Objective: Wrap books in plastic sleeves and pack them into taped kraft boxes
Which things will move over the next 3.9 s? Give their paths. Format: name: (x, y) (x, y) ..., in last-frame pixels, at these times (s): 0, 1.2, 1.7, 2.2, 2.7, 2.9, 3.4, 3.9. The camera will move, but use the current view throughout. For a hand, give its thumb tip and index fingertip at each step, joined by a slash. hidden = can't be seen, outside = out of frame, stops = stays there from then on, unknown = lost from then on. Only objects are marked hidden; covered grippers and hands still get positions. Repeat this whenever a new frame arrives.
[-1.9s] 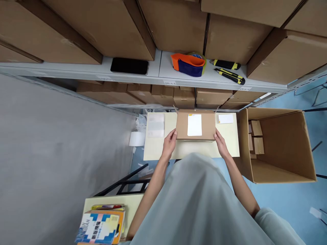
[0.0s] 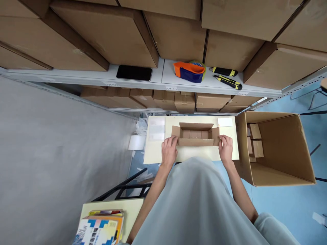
small kraft cardboard box: (196, 135) (196, 145) (196, 145) (198, 140) stops
left hand: (173, 147)/(179, 137) (186, 153)/(179, 138) (186, 157)/(179, 145) (188, 151)/(181, 137) (181, 148)/(174, 137) (160, 139)/(155, 134) (152, 133)/(150, 130) (150, 130)/(149, 131)
right hand: (221, 141)/(217, 136) (214, 139)/(211, 137) (215, 148)/(211, 147) (213, 127)/(213, 129) (207, 122)/(215, 121) (184, 126)/(188, 121) (152, 132)/(156, 131) (150, 132)/(154, 130)

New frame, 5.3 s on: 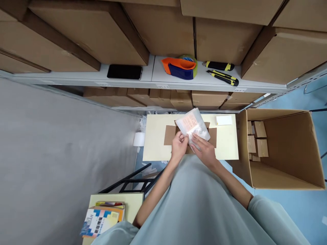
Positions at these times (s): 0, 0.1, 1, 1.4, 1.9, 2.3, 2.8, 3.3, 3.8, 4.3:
book in translucent plastic sleeve: (193, 127) (192, 133) (185, 135) (186, 137) (185, 139) (186, 139) (188, 138) (188, 138) (188, 138) hidden
left hand: (190, 133)/(188, 134) (186, 133)/(185, 133) (182, 136)/(181, 136) (176, 139)/(176, 136) (170, 138)/(170, 135) (171, 138)/(171, 134) (167, 138)/(164, 134) (184, 157)/(182, 140) (179, 140)/(172, 126) (179, 140)/(182, 131)
right hand: (192, 144)/(190, 139) (197, 139)/(198, 132) (196, 138)/(196, 134) (198, 134)/(196, 132) (194, 138)/(192, 136) (196, 138)/(194, 134) (219, 138)/(221, 135) (201, 158)/(203, 142) (207, 141)/(211, 127) (204, 140)/(206, 131)

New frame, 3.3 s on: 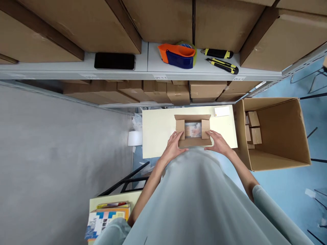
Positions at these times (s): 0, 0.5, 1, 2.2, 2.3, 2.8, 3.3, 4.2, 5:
left hand: (188, 148)/(184, 132) (180, 133)/(172, 119) (181, 132)/(183, 124) (180, 128)/(178, 125) (180, 127)/(178, 124) (181, 127)/(179, 125) (181, 128)/(178, 124) (177, 125)/(174, 123) (177, 127)/(174, 125)
right hand: (204, 148)/(205, 132) (208, 132)/(211, 117) (206, 130)/(207, 121) (206, 125)/(207, 124) (206, 125)/(206, 123) (206, 125)/(205, 122) (207, 126)/(207, 122) (203, 124)/(203, 122) (203, 123)/(203, 121)

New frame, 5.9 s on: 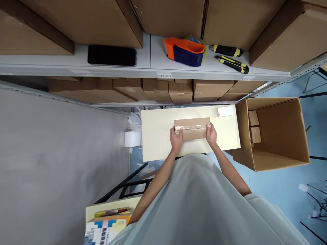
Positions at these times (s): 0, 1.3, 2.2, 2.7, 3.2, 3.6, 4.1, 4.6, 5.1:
orange and blue tape dispenser: (185, 51) (181, 55) (188, 84) (201, 129) (202, 135) (205, 138) (206, 141) (206, 147) (209, 135)
left hand: (181, 128)/(176, 126) (183, 69)/(182, 50) (187, 108)/(185, 97) (204, 143)/(202, 138) (198, 141)/(194, 136) (200, 140)/(199, 137) (202, 140)/(199, 137) (195, 144)/(193, 145) (162, 138)/(163, 138)
right hand: (209, 126)/(208, 122) (188, 57)/(189, 47) (193, 97)/(194, 94) (201, 136)/(202, 137) (202, 143)/(201, 141) (203, 149)/(202, 137) (206, 152)/(203, 140) (208, 156)/(209, 153) (208, 145)/(215, 141)

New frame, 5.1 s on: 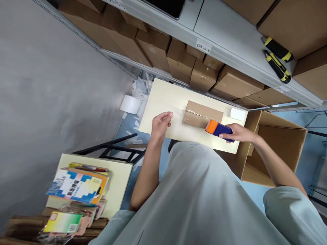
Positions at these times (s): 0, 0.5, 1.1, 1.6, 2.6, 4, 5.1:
orange and blue tape dispenser: (219, 130) (216, 117) (216, 116) (221, 121) (248, 132) (244, 126) (244, 31)
left hand: (174, 114)/(172, 115) (177, 108)/(177, 110) (184, 109)/(184, 110) (205, 127)/(194, 106) (205, 131)/(200, 108) (229, 123)/(226, 124) (247, 37)/(235, 47)
right hand: (220, 139)/(225, 138) (217, 125)/(223, 128) (215, 122)/(224, 127) (219, 128)/(226, 130) (242, 134)/(248, 134) (240, 131)/(241, 128) (236, 48)/(239, 46)

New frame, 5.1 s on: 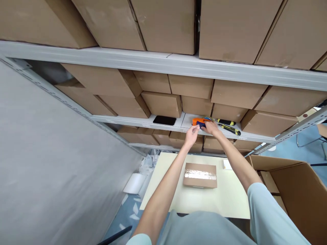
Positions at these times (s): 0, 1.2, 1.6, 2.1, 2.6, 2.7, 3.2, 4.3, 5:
left hand: (201, 126)/(200, 129) (214, 193)/(209, 193) (214, 197)/(210, 196) (215, 197)/(211, 197) (218, 198)/(214, 196) (219, 198)/(214, 196) (220, 199)/(215, 197) (218, 201)/(213, 196) (218, 202)/(213, 195)
right hand: (202, 127)/(205, 125) (212, 196)/(212, 195) (212, 201)/(213, 198) (214, 200)/(216, 201) (217, 201)/(218, 200) (217, 202)/(219, 201) (217, 205)/(218, 202) (216, 205)/(216, 204) (217, 205)/(216, 204)

